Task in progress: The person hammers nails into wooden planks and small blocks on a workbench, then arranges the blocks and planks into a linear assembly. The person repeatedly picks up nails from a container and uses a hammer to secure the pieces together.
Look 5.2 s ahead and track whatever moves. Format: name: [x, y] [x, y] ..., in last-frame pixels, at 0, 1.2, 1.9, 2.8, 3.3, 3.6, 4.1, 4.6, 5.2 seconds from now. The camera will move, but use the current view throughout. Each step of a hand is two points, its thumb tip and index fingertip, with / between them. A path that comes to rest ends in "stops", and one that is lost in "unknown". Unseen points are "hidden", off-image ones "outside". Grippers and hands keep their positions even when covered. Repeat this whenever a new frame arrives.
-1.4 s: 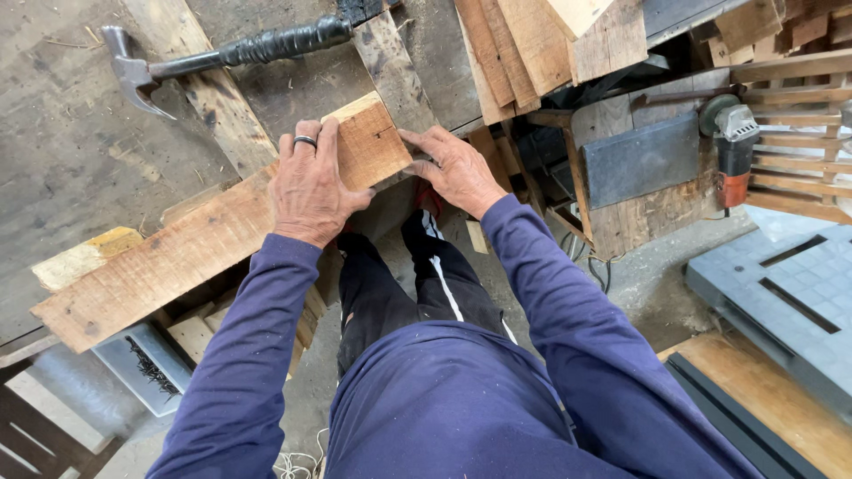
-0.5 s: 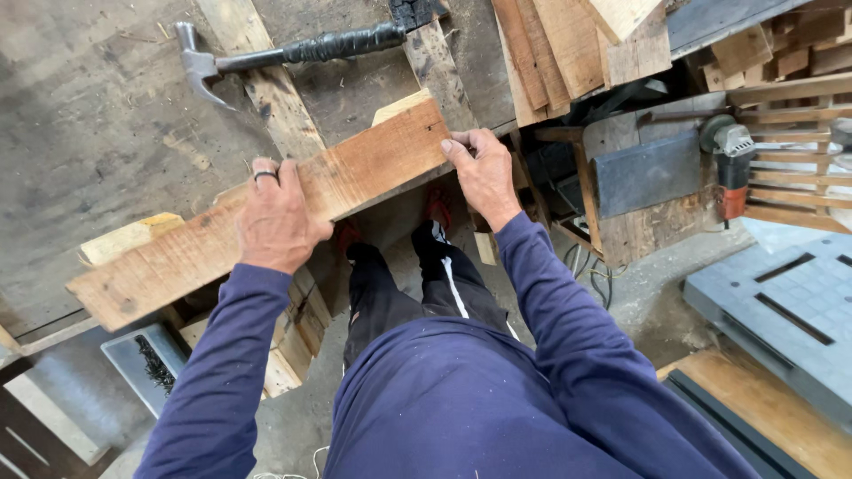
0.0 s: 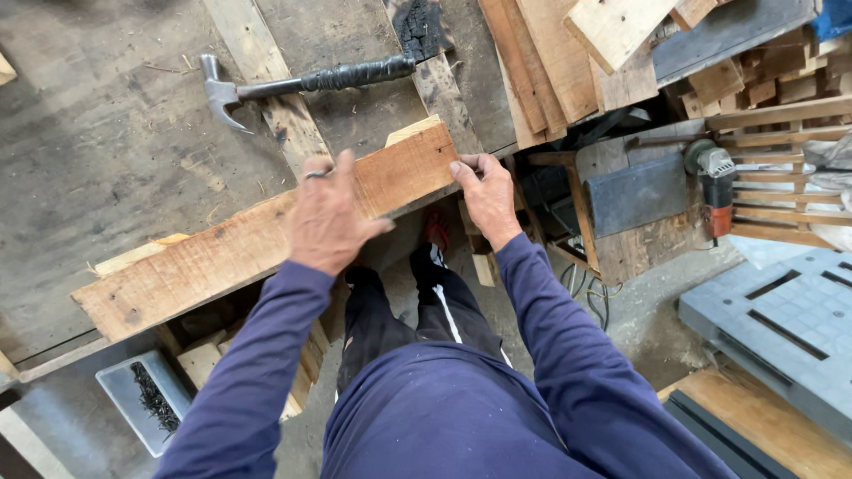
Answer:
claw hammer with black taped handle: [300, 84] [300, 84] [300, 84] [300, 79] [333, 61] [487, 166] [526, 333] [577, 329] [487, 264]
left hand: [391, 232]/[343, 155] [418, 205]/[394, 133] [414, 206]/[391, 137] [328, 169]/[332, 158] [335, 160]/[329, 149] [348, 143]/[355, 129] [372, 140]/[375, 131] [427, 166]/[426, 161] [442, 172]/[444, 163]
right hand: [452, 161]/[457, 157] [438, 193]/[429, 104] [444, 196]/[425, 105] [354, 90]/[334, 49] [355, 73]/[361, 57] [464, 207]/[470, 209] [497, 346]/[496, 350] [547, 346]/[550, 345] [469, 300]/[469, 300]

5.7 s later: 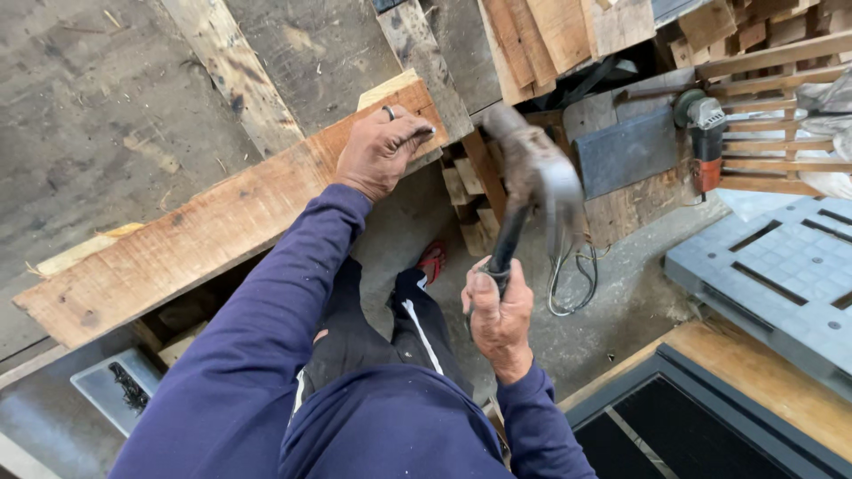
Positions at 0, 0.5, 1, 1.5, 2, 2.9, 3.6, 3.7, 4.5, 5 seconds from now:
claw hammer with black taped handle: [509, 233] [536, 217] [553, 212] [578, 279] [460, 217] [335, 67] stops
left hand: [427, 138]/[429, 129] [370, 114]/[349, 25] [369, 108]/[343, 26] [370, 115]/[334, 28] [370, 105]/[339, 16] [369, 150]/[353, 124] [364, 284]/[361, 270] [352, 331]/[354, 317] [156, 432]/[156, 423] [107, 425]/[109, 418]
right hand: [482, 267]/[478, 267] [487, 265]/[495, 240] [486, 231]/[485, 234] [542, 235]/[527, 238] [445, 241]/[447, 244] [381, 97]/[369, 48] [418, 247]/[424, 247] [376, 304]/[383, 300] outside [100, 451]/[86, 450]

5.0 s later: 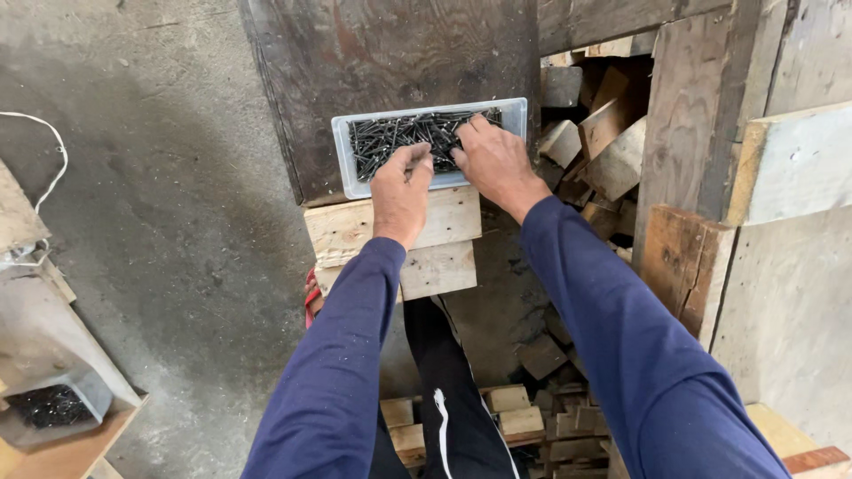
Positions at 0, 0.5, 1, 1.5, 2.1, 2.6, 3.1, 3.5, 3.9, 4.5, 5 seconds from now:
bunch of dark nails: [421, 161] [436, 143] [409, 149] [398, 146] [411, 159] [457, 212] [406, 376] outside outside outside outside
left hand: [439, 136]/[436, 123] [446, 88]/[447, 97] [384, 87]/[407, 98] [353, 88]/[375, 86] [387, 97]/[401, 82] [399, 114]/[437, 162] [404, 303]/[415, 344] outside outside outside outside
right hand: [416, 130]/[428, 108] [410, 117]/[404, 83] [445, 107]/[447, 99] [426, 109]/[436, 84] [463, 100]/[454, 95] [465, 210]/[471, 211] [430, 466]/[430, 456] outside outside outside outside

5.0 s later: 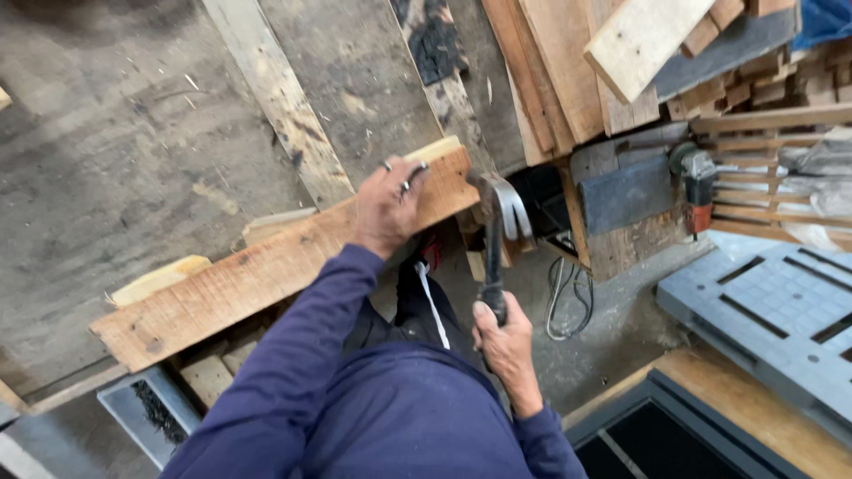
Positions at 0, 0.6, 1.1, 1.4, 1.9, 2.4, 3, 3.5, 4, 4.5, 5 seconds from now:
long reddish wooden plank: [290, 259] [290, 259] [290, 259] [290, 259] [290, 259] [290, 259] [290, 259] [285, 249] [292, 234] stops
claw hammer with black taped handle: [494, 259] [480, 249] [637, 318] [493, 238] [478, 246] [478, 247] [444, 204] [325, 102] [343, 188] stops
pale wooden block: [434, 150] [434, 150] [434, 150] [434, 150] [434, 150] [434, 150] [434, 150] [434, 150] [440, 130] [448, 136] [467, 122]
yellowish wooden block: [160, 281] [160, 281] [160, 281] [160, 281] [160, 281] [160, 281] [160, 281] [160, 281] [99, 291] [34, 302] [42, 302]
weathered brown wooden block: [280, 225] [280, 225] [280, 225] [280, 225] [280, 225] [280, 225] [280, 225] [280, 225] [280, 225] [292, 231] [305, 236]
bunch of dark nails: [407, 181] [390, 165] [376, 153] [370, 148] [372, 145] [374, 143] [357, 138] [158, 377] hidden hidden hidden
left hand: [423, 176]/[418, 169] [432, 180]/[435, 167] [382, 145]/[381, 136] [376, 140]/[377, 132] [378, 138]/[379, 132] [382, 137]/[384, 130] [362, 116]/[379, 130] [135, 349]/[145, 355] [134, 326]/[153, 333] [133, 323]/[154, 325] [294, 281]/[243, 219]
right hand: [475, 303]/[478, 300] [485, 300]/[489, 296] [587, 340]/[557, 305] [506, 264]/[505, 272] [491, 267]/[491, 275] [483, 269]/[485, 280] [466, 236]/[475, 239] [389, 105]/[377, 68] [252, 319]/[234, 274] [133, 348]/[98, 307] [310, 277]/[327, 212]

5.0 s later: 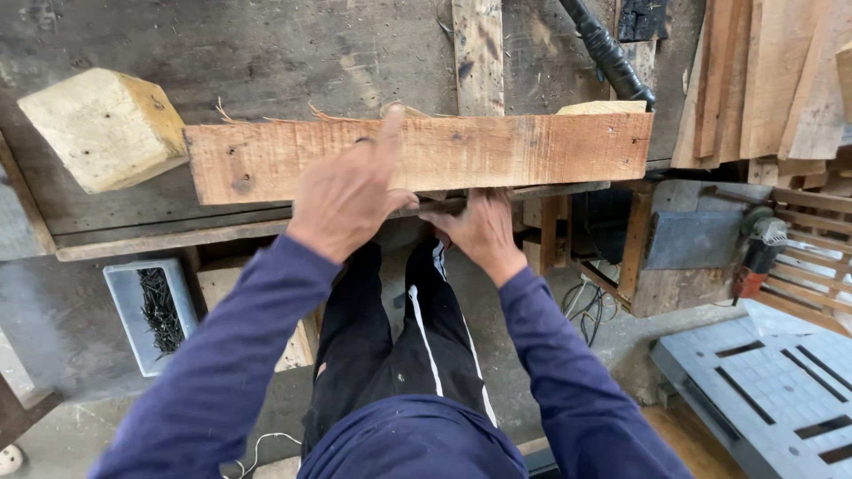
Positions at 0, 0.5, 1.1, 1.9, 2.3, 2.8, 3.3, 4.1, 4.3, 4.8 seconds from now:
long reddish wooden plank: [419, 156] [427, 172] [431, 173] [423, 116] [429, 113] [418, 124] [444, 162] [438, 167] [425, 167] [430, 164]
pale wooden block: [603, 108] [598, 104] [596, 109] [627, 99] [633, 97] [623, 96] [610, 105] stops
weathered brown wooden block: [439, 159] [450, 173] [451, 178] [441, 180] [445, 180] [438, 179] [448, 165] [446, 146] [442, 142] [443, 138]
left hand: [405, 207]/[379, 119] [415, 210]/[408, 126] [414, 208]/[406, 133] [441, 154]/[428, 74] [445, 150]/[429, 93] [421, 147]/[419, 85] [423, 203]/[415, 123] [408, 203]/[408, 130] [410, 206]/[401, 128] [420, 198]/[406, 125]
right hand: [413, 210]/[460, 146] [427, 200]/[441, 126] [429, 212]/[448, 116] [398, 242]/[430, 229] [450, 193]/[472, 115] [415, 201]/[431, 109] [436, 198]/[449, 130] [433, 205]/[445, 122] [428, 202]/[447, 113] [426, 197]/[437, 114]

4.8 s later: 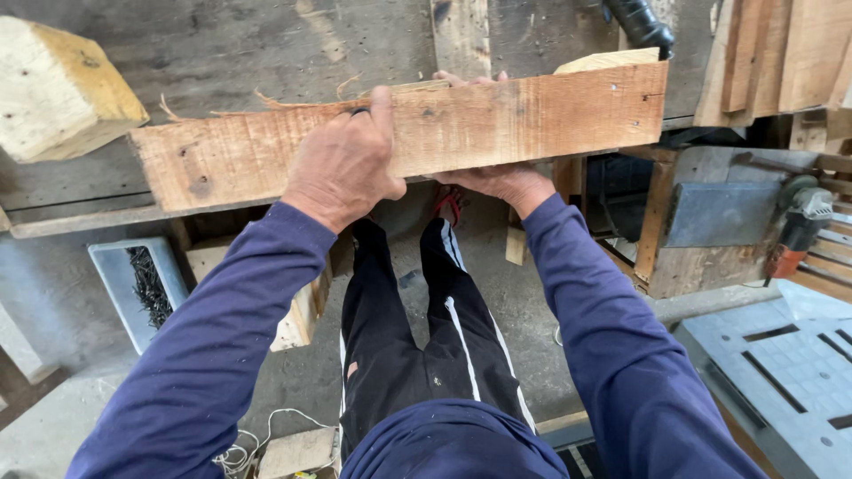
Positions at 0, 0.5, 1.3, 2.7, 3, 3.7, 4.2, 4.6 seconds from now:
long reddish wooden plank: [402, 136] [404, 127] [416, 126] [416, 126] [416, 126] [416, 126] [416, 126] [411, 119]
weathered brown wooden block: [410, 104] [413, 98] hidden [415, 83] stops
bunch of dark nails: hidden hidden [330, 226] [415, 155] [407, 143] [385, 109] [342, 152] hidden
left hand: [397, 175]/[376, 92] [398, 173]/[380, 82] [335, 192]/[352, 181] [414, 117]/[413, 132] [349, 105]/[352, 118] [383, 77]/[383, 90] [351, 114]/[358, 107] [403, 182]/[364, 68]
right hand: [399, 173]/[407, 77] [395, 162]/[407, 66] [409, 268]/[412, 247] [500, 191]/[499, 111] [493, 144]/[467, 91] [499, 190]/[502, 138] [426, 197]/[454, 131] [400, 167]/[409, 56]

